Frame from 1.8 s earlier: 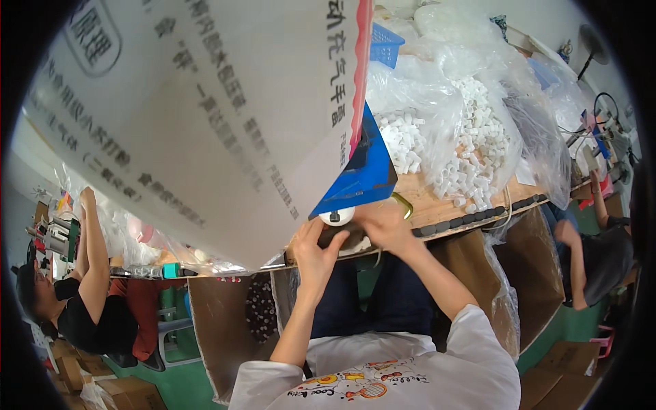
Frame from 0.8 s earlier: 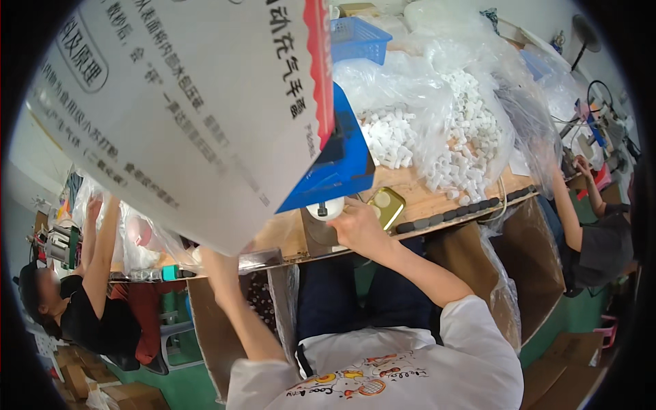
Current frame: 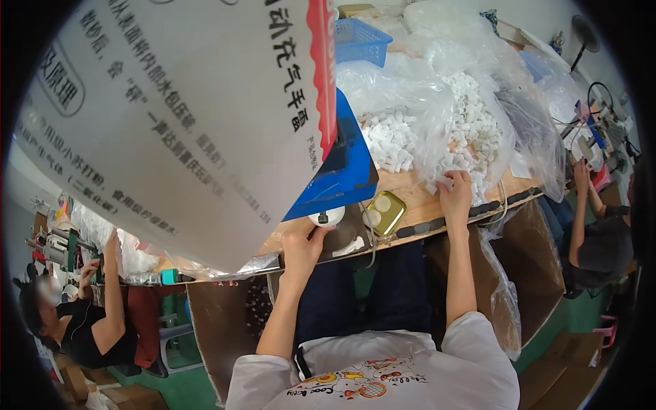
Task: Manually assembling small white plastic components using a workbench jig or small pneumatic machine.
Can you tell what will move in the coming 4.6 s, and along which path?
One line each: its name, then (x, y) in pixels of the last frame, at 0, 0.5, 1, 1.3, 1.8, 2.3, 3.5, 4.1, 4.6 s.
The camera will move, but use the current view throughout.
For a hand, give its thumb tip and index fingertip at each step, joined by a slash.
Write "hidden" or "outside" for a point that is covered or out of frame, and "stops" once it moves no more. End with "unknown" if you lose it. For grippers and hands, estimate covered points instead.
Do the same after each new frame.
left hand: (330, 228)/(325, 219) (334, 227)/(328, 218) (327, 233)/(327, 224) (329, 233)/(328, 224) (330, 232)/(322, 219) (336, 229)/(332, 219) (337, 230)/(328, 219) (325, 230)/(321, 224) (219, 284)/(208, 277)
right hand: (443, 184)/(448, 174) (386, 209)/(378, 202) (345, 227)/(329, 219) (382, 193)/(374, 177) (401, 163)/(408, 162) (403, 163)/(408, 163) (347, 205)/(346, 191) (343, 210)/(344, 198) (329, 226)/(330, 217)

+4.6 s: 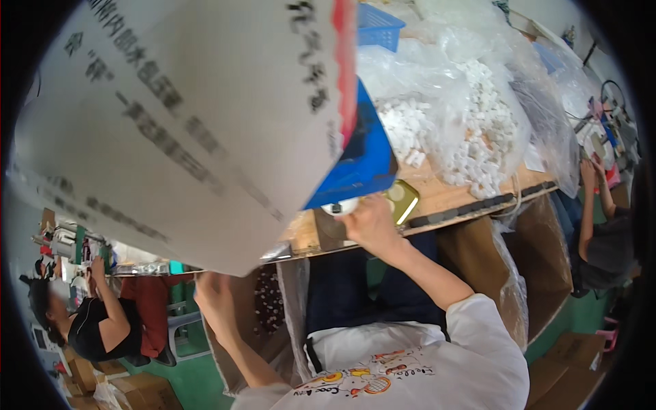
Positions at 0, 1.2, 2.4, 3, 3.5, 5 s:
left hand: (227, 275)/(216, 268) (345, 218)/(335, 210) (348, 221)/(337, 207) (337, 221)/(331, 206) (234, 212)/(228, 206) (346, 217)/(338, 208)
right hand: (339, 215)/(340, 205) (394, 206)/(391, 195) (413, 158)/(418, 157) (364, 197)/(361, 186) (340, 218)/(340, 213) (382, 198)/(380, 188)

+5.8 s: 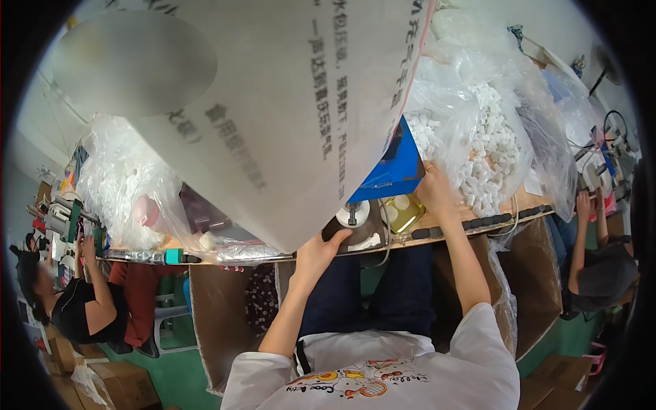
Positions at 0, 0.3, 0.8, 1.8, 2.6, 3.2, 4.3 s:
left hand: (345, 233)/(336, 211) (351, 223)/(346, 210) (212, 245)/(207, 235) (346, 213)/(340, 194) (352, 222)/(345, 212) (353, 230)/(338, 205) (241, 147)/(217, 141)
right hand: (419, 178)/(415, 166) (427, 181)/(421, 170) (386, 203)/(382, 197) (452, 199)/(454, 198) (358, 217)/(352, 209) (400, 173)/(404, 172) (400, 182)/(403, 176)

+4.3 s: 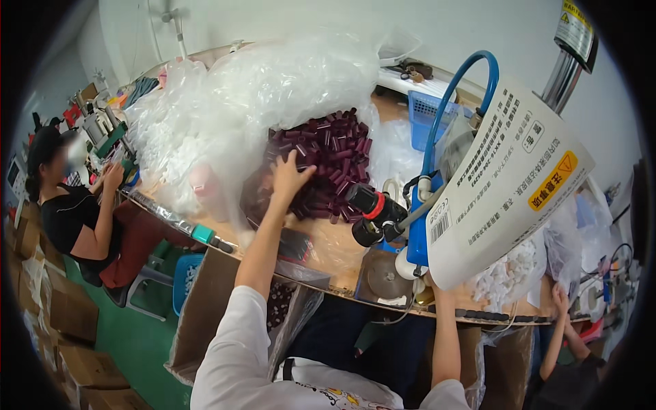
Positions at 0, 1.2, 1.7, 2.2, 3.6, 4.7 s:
dark purple plastic tube: hidden (356, 248) (360, 252) (363, 254) (374, 275) (373, 265)
left hand: (313, 168)/(293, 150) (363, 250)/(362, 235) (373, 259)/(377, 244) (368, 263)/(369, 246) (393, 276)/(388, 262) (391, 274)/(386, 266)
right hand: (432, 258)/(435, 254) (409, 274)/(413, 268) (487, 334)/(490, 329) (478, 340)/(481, 335) (435, 283)/(438, 278) (423, 272)/(427, 262)

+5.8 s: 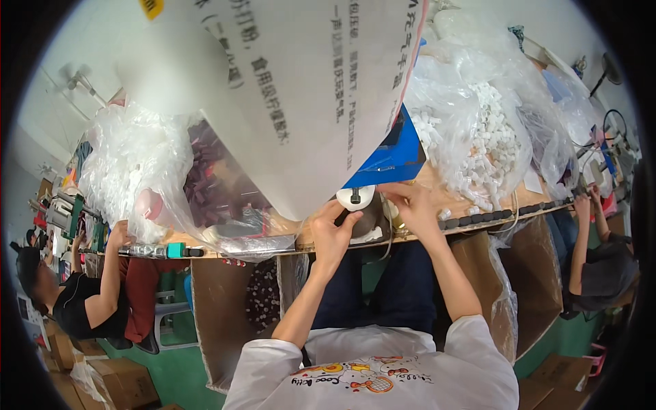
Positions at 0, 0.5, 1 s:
dark purple plastic tube: (341, 217) (297, 251) hidden
small white plastic part: hidden (362, 212) (345, 208)
left hand: (358, 213)/(353, 199) (309, 254)/(300, 238) (293, 219)/(296, 207)
right hand: (390, 194)/(384, 186) (366, 209)/(363, 200) (366, 209)/(361, 196)

